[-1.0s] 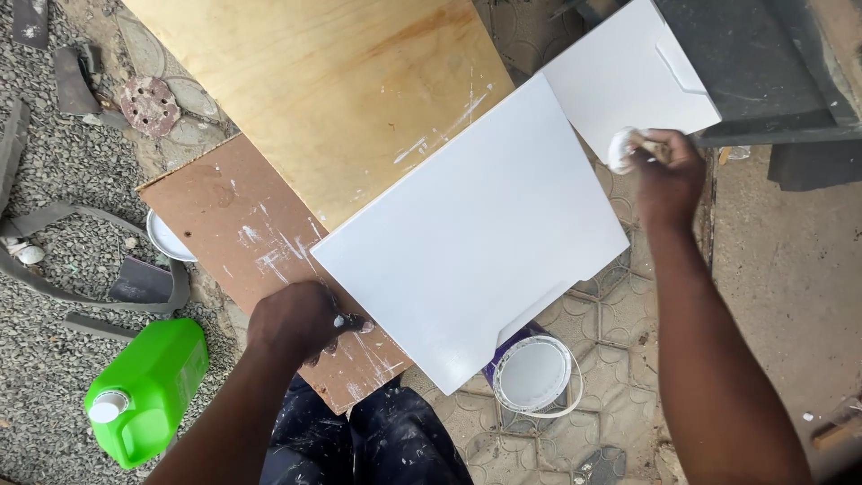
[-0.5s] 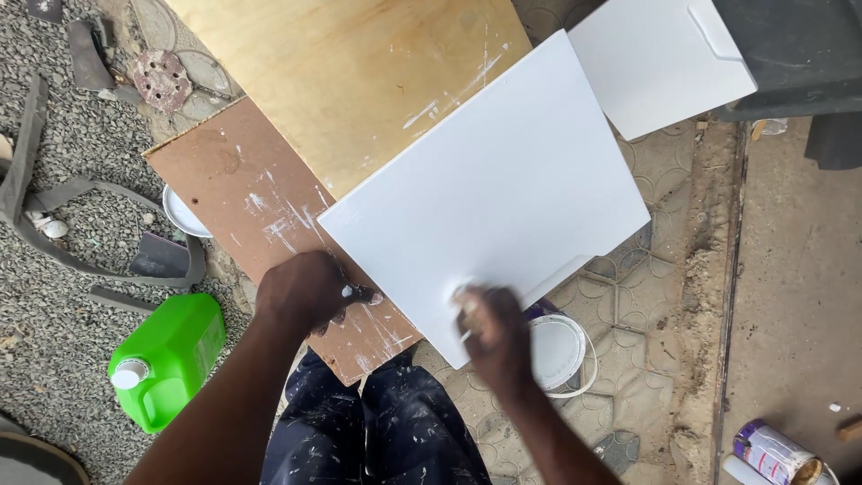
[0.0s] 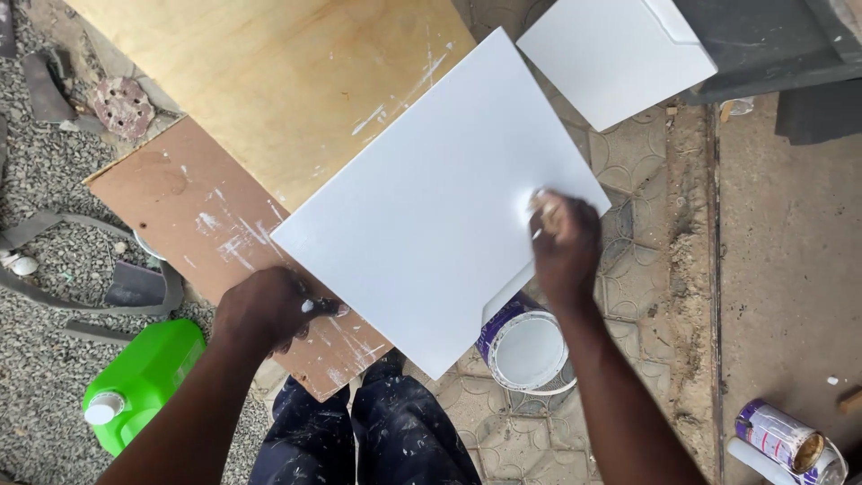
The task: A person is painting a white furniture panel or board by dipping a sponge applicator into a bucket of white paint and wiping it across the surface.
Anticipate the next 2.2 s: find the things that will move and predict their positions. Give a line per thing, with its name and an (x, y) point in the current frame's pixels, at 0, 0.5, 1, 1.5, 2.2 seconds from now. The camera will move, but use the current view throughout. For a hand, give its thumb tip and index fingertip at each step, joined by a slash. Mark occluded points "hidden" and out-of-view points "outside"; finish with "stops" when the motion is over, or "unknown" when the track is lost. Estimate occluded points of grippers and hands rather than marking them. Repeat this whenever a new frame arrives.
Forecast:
paint-soaked white sponge applicator: (541, 207) (561, 73) (642, 187) (483, 293) (526, 257)
left hand: (342, 301)/(309, 321) (350, 309)/(320, 330) (350, 302)/(312, 329) (352, 309)/(310, 338) (350, 354)/(337, 345)
right hand: (543, 206)/(543, 198) (579, 58)/(572, 66) (655, 189)/(654, 183) (482, 304)/(478, 292) (526, 263)/(532, 248)

